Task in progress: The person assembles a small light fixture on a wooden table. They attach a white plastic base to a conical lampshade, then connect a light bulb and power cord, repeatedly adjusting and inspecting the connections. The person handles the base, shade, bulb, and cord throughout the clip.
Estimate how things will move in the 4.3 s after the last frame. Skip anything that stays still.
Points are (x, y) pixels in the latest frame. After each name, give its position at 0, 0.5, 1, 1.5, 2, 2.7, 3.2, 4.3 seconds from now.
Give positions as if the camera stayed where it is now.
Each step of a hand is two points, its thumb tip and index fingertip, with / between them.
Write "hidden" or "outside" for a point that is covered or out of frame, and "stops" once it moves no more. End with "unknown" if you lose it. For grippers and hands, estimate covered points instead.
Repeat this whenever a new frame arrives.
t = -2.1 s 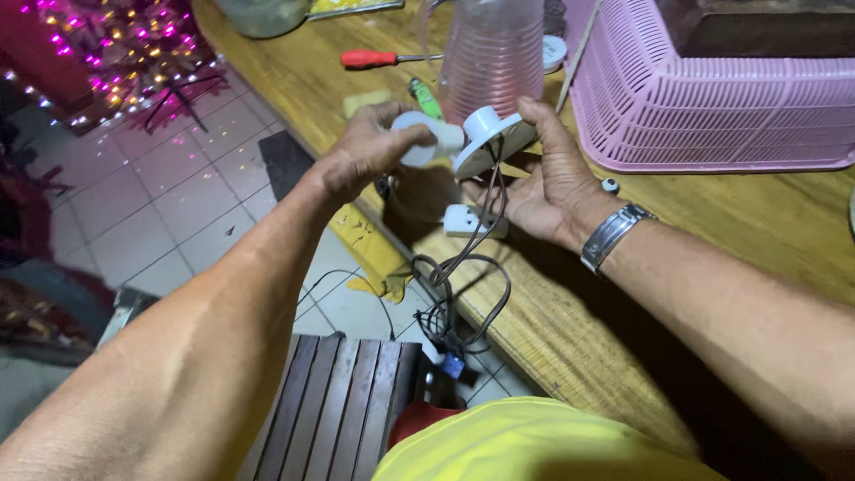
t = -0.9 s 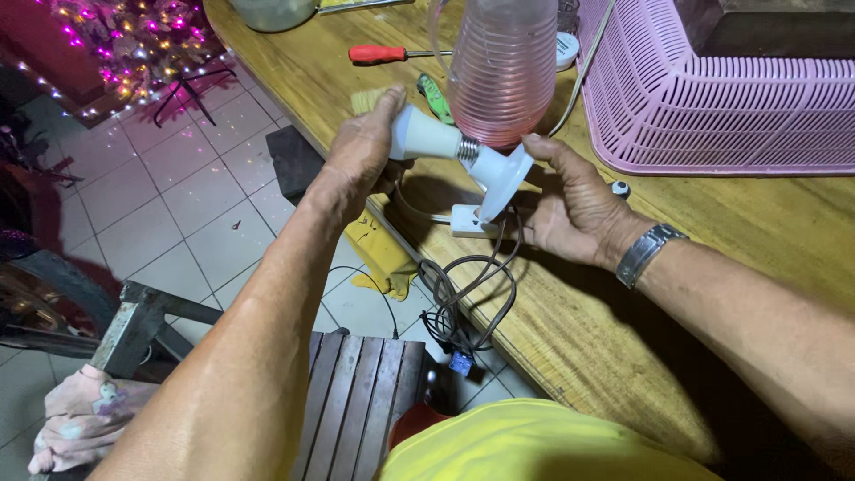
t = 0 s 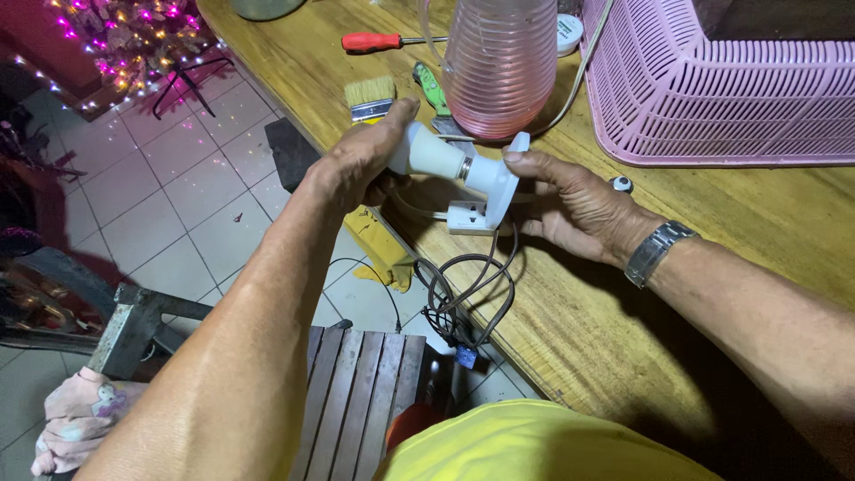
left hand: (412, 100)/(414, 164) (415, 112)/(421, 149) (420, 118)/(436, 97) (419, 127)/(428, 99) (416, 111)/(425, 97) (410, 115)/(414, 101) (410, 109)/(417, 104) (407, 112)/(420, 109)
right hand: (517, 159)/(500, 162) (524, 150)/(502, 158) (532, 146)/(507, 161) (534, 149)/(513, 160) (531, 147)/(509, 159) (530, 143)/(503, 160) (535, 145)/(507, 161) (537, 147)/(513, 162)

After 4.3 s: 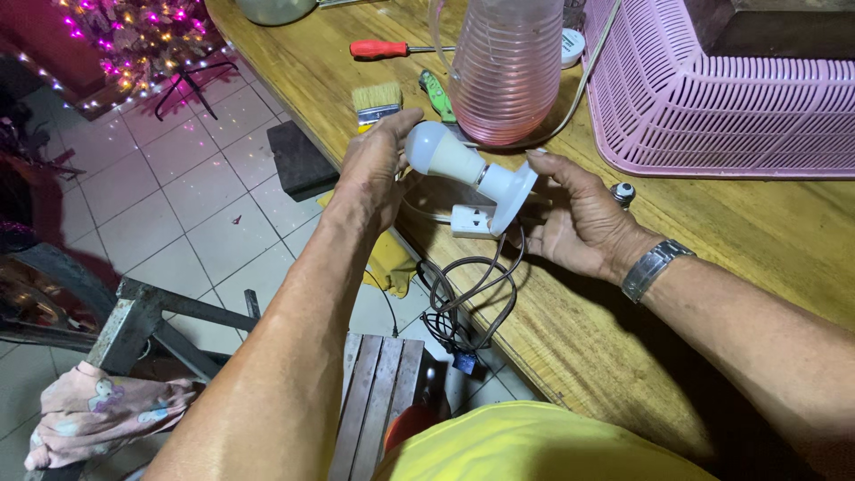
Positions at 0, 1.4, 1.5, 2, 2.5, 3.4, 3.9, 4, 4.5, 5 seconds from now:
white LED light bulb: (442, 152) (458, 147) (461, 148) (465, 148) (464, 142) (474, 140) (476, 141) (478, 140) (473, 139) (487, 125)
round white lamp socket base: (510, 190) (522, 190) (525, 189) (529, 190) (526, 183) (532, 188) (534, 187) (537, 185) (532, 181) (542, 174)
left hand: (411, 117)/(423, 114) (438, 102)/(449, 102) (445, 107)/(453, 101) (436, 125)/(452, 93) (443, 95)/(455, 95) (450, 115)/(457, 91) (466, 101)/(470, 98) (464, 104)/(469, 96) (464, 89)/(467, 109) (478, 74)/(486, 82)
right hand: (538, 154)/(513, 169) (555, 154)/(527, 168) (557, 152)/(537, 167) (561, 155)/(536, 174) (559, 144)/(545, 161) (565, 150)/(541, 170) (569, 150)/(543, 167) (574, 148)/(546, 164) (567, 141)/(544, 160) (588, 129)/(547, 158)

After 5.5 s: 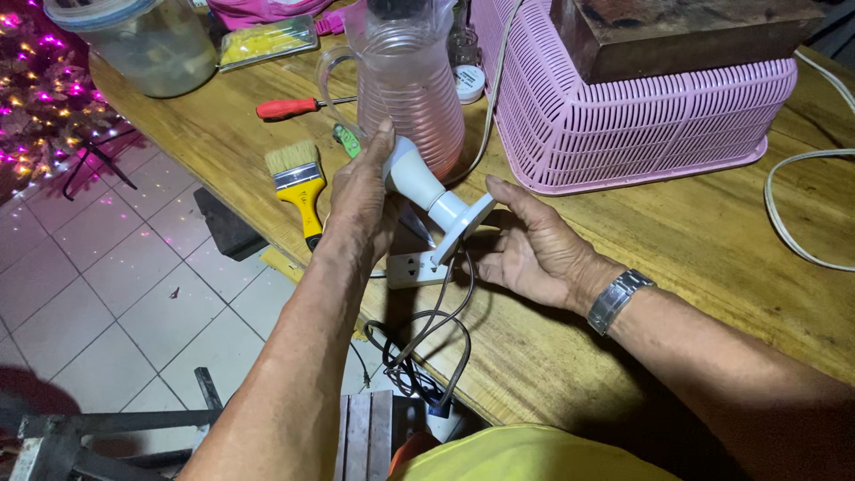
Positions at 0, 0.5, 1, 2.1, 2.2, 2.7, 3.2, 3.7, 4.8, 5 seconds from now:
white LED light bulb: (412, 174) (413, 174) (407, 189) (432, 125) (435, 120) (466, 122) (510, 140) (511, 175) hidden hidden
round white lamp socket base: (460, 223) (461, 221) (465, 222) (476, 192) (470, 202) (461, 209) (466, 220) stops
left hand: (384, 125)/(403, 136) (384, 125)/(402, 131) (387, 145)/(399, 133) (468, 213)/(467, 193) (499, 218)/(479, 192) (483, 238)/(471, 191) (485, 257)/(460, 169) (392, 168)/(410, 178) (485, 277)/(407, 181) (484, 281)/(406, 182)
right hand: (497, 181)/(475, 191) (510, 171)/(448, 234) (494, 173)/(456, 225) (506, 186)/(490, 188) (506, 191)/(483, 191) (484, 203)/(484, 214) (471, 194)/(471, 199) (468, 181)/(444, 194) (476, 203)/(448, 222) (476, 202)/(446, 225)

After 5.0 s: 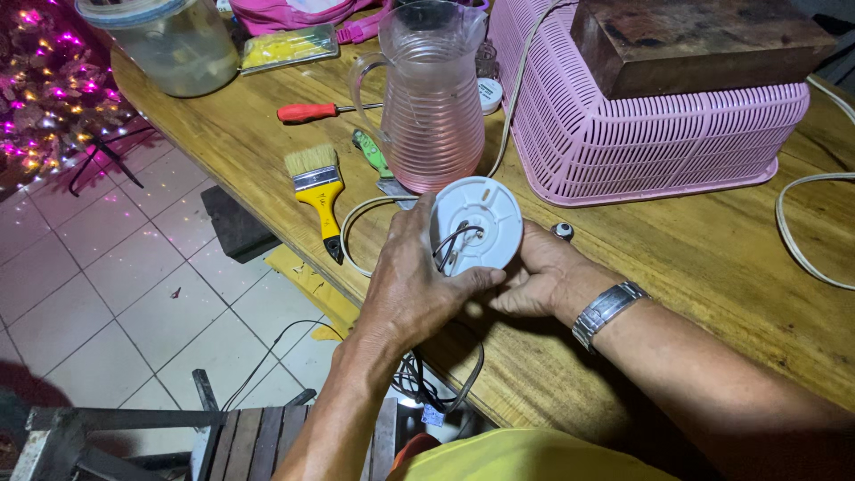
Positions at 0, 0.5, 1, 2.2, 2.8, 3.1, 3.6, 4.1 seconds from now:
white LED light bulb: hidden (523, 200) (526, 164) (530, 185) (518, 144) (496, 136) (487, 141) (497, 165)
round white lamp socket base: (477, 227) (469, 225) (465, 221) (460, 222) (454, 224) (447, 228) (446, 230) (453, 237)
left hand: (499, 285)/(425, 186) (500, 280)/(420, 183) (492, 244)/(421, 199) (494, 242)/(407, 183) (464, 237)/(452, 215) (409, 219)/(460, 225) (377, 212)/(468, 248) (459, 237)/(397, 202)
right hand: (489, 209)/(458, 231) (485, 196)/(461, 206) (497, 189)/(487, 186) (488, 187)/(484, 196) (471, 186)/(478, 188) (466, 194)/(466, 179) (468, 198)/(466, 186) (464, 200)/(471, 195)

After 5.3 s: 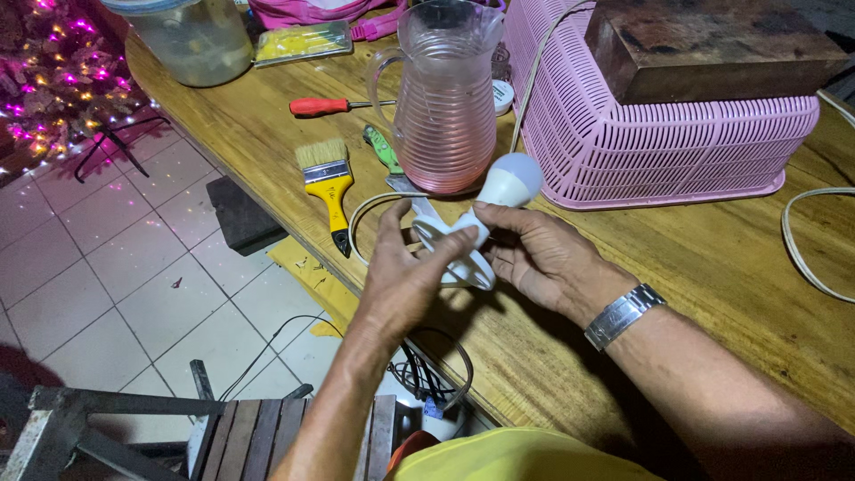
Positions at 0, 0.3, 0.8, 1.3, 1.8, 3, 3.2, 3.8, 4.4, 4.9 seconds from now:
white LED light bulb: (509, 183) (495, 183) (495, 188) (479, 171) (471, 158) (467, 182) (469, 182) (478, 154) (486, 176) (483, 180)
round white lamp socket base: (454, 249) (445, 245) (446, 249) (436, 244) (416, 236) (403, 243) (403, 244) (401, 201) (412, 225) (413, 227)
dark power cord: (430, 361) (393, 343) (394, 321) (386, 323) (380, 306) (375, 305) (348, 302) (282, 285) (240, 323) (199, 375)
left hand: (472, 237)/(401, 203) (437, 217)/(395, 200) (428, 220)/(400, 215) (402, 217)/(403, 218) (362, 331)/(379, 301) (397, 333)/(394, 346) (365, 315)/(362, 329) (268, 273)/(272, 281) (257, 327)/(239, 337) (213, 346)/(179, 359)
right hand: (486, 210)/(481, 211) (493, 196)/(483, 195) (492, 192)/(483, 196) (443, 210)/(437, 217) (434, 202)/(429, 202) (430, 210)/(425, 208) (430, 211)/(426, 209) (436, 175)/(430, 169) (440, 196)/(433, 194) (442, 198)/(431, 197)

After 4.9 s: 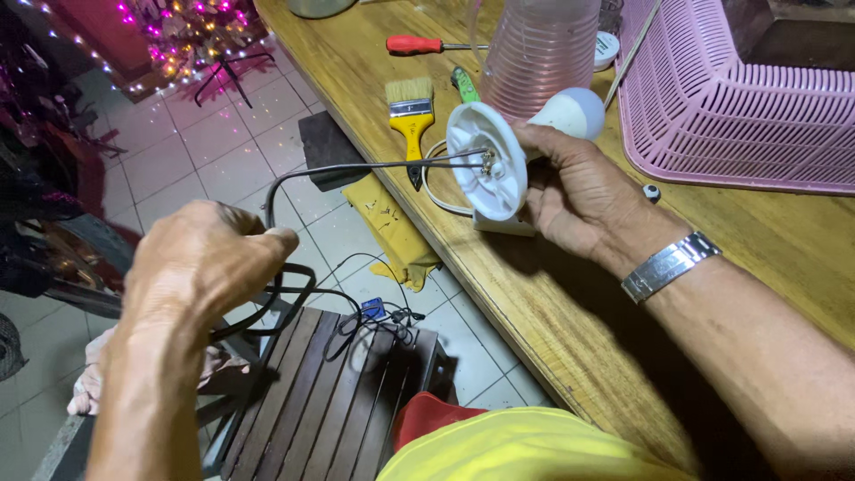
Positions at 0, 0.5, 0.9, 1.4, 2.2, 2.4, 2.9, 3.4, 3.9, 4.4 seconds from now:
white LED light bulb: (568, 116) (554, 151) (529, 151) (498, 150) (536, 166) (531, 146) (507, 135) (527, 172) (512, 134) (509, 86)
round white lamp socket base: (486, 160) (487, 210) (462, 214) (431, 212) (469, 225) (457, 204) (432, 200) (462, 235) (439, 204) (416, 158)
dark power cord: (278, 267) (282, 274) (251, 278) (203, 288) (283, 268) (235, 244) (135, 268) (238, 317) (164, 281) (73, 249)
left hand: (292, 242)/(263, 252) (296, 260)/(267, 263) (261, 263)/(232, 271) (221, 253)/(174, 258) (284, 265)/(264, 283) (248, 204)/(195, 238) (148, 223)/(96, 236) (232, 296)/(202, 298) (174, 242)/(112, 252) (76, 170)/(61, 179)
right hand: (521, 130)/(509, 133) (509, 181)/(509, 183) (485, 186)/(478, 190) (457, 182)/(451, 184) (493, 201)/(489, 204) (486, 178)/(474, 181) (469, 170)/(452, 171) (490, 207)/(476, 212) (475, 173)/(459, 174) (466, 128)/(441, 129)

